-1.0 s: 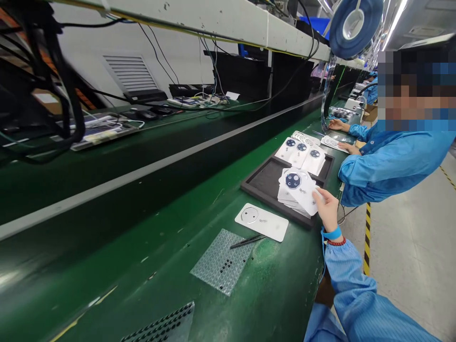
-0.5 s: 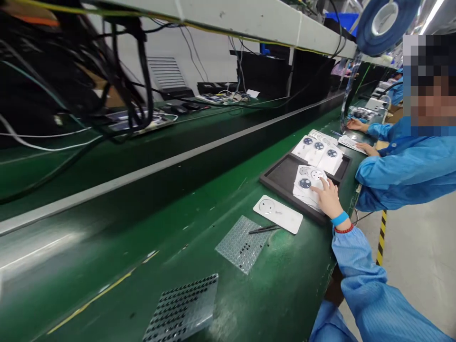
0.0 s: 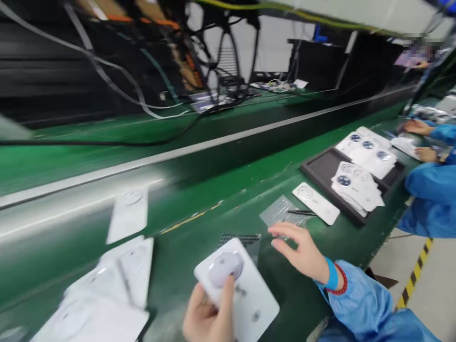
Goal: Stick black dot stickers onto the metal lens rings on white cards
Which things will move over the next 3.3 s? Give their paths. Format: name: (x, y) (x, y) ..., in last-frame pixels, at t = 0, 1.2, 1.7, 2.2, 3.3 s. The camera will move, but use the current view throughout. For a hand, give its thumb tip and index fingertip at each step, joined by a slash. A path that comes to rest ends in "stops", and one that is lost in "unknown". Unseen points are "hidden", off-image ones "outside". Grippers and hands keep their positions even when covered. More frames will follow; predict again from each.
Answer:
right hand: (275, 236)/(269, 228) (233, 294)/(238, 283) (236, 295)/(234, 276) (235, 290)/(234, 275) (221, 315)/(219, 297)

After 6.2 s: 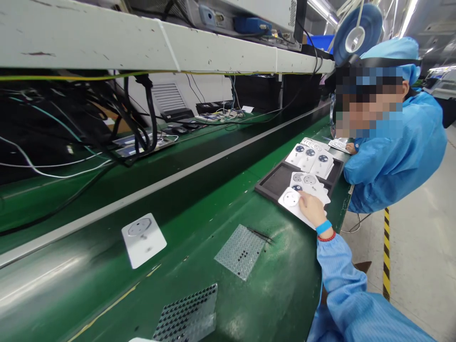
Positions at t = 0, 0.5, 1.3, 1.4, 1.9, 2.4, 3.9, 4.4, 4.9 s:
white card with metal lens ring: (298, 206) (304, 205) (282, 227) (282, 227) (282, 227) (282, 227) (282, 227) hidden hidden
clear sheet of black dot stickers: (187, 314) (187, 314) outside outside outside (212, 318) (196, 315) stops
right hand: (297, 200)/(294, 194) (301, 199)/(298, 193) outside outside outside (205, 325)/(204, 340) outside outside outside

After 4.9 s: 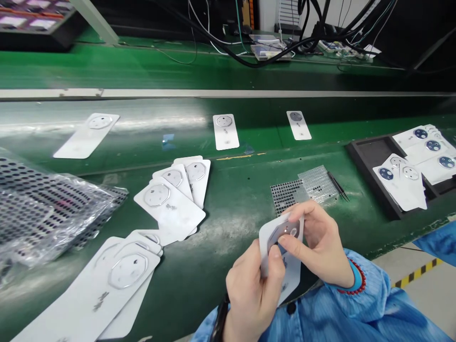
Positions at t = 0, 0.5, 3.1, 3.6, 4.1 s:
white card with metal lens ring: (282, 256) (285, 260) (395, 164) (397, 174) (397, 174)
white card with metal lens ring: (299, 124) (299, 124) (299, 124) (316, 119) (330, 115)
right hand: (279, 240)/(288, 224) (281, 244)/(290, 228) (366, 148)/(371, 146) unknown

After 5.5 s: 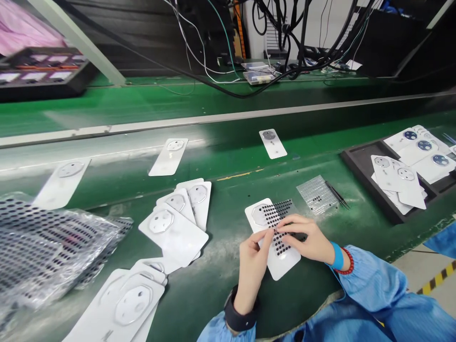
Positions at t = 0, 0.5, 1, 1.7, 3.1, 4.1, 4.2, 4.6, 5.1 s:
white card with metal lens ring: (272, 238) (272, 238) (272, 238) (258, 252) (261, 267) (278, 245) (278, 245) (257, 249) (283, 262)
clear sheet of black dot stickers: (280, 224) (283, 227) (282, 230) (287, 231) (287, 231) (281, 233) (282, 233) (289, 228) (290, 223)
left hand: (275, 231)/(278, 229) (276, 232)/(282, 231) (275, 233)/(282, 236) (259, 244)/(248, 228) (261, 252)/(258, 248) (278, 235)/(287, 238) (278, 233)/(286, 239) (256, 239)/(238, 223) (276, 253)/(279, 250)
right hand: (281, 235)/(275, 233) (279, 239)/(274, 241) (279, 237)/(274, 237) (285, 230)/(283, 235) (300, 237)/(283, 228) (286, 238)/(279, 240) (286, 239)/(279, 243) (290, 226)/(288, 234) (282, 240)/(273, 247)

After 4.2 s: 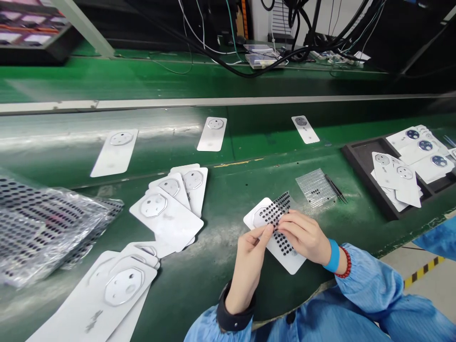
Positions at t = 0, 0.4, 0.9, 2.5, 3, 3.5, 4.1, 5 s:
white card with metal lens ring: (275, 235) (253, 238) (280, 252) hidden (388, 173) stops
white card with metal lens ring: (306, 129) (306, 129) (306, 129) (306, 129) (318, 126) (290, 143) (241, 232) (281, 232)
clear sheet of black dot stickers: (279, 223) (286, 219) (288, 214) (288, 214) (288, 214) (288, 214) (291, 212) (294, 220)
left hand: (276, 223)/(283, 229) (253, 228)/(235, 211) (273, 242)/(277, 239) unknown
right hand: (283, 229)/(276, 233) (288, 217)/(285, 225) (281, 229)/(271, 235) unknown

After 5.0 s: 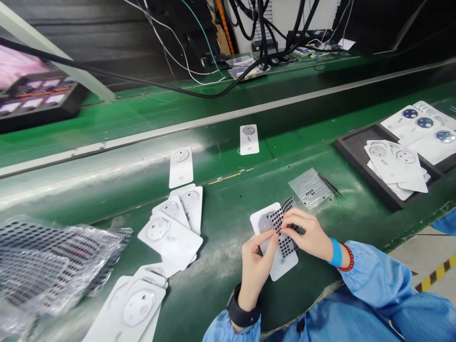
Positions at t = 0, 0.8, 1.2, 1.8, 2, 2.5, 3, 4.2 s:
white card with metal lens ring: (274, 241) (274, 241) (255, 250) (278, 249) (278, 251) (283, 261) (239, 258) (250, 257)
clear sheet of black dot stickers: (283, 228) (287, 225) (283, 218) (283, 218) (283, 218) (283, 218) (289, 222) (286, 232)
left hand: (279, 234)/(281, 232) (272, 229)/(267, 232) (259, 238)/(250, 234) (275, 248)/(279, 242) (277, 250)/(282, 254) (283, 246)/(281, 243) (239, 239)/(220, 228) (243, 244)/(228, 227)
right hand: (282, 227)/(280, 232) (279, 228)/(282, 233) (290, 221)/(291, 227) (283, 236)/(280, 242) (280, 241)/(295, 235) (284, 242)/(299, 238) (287, 232)/(283, 227) (286, 227)/(282, 230)

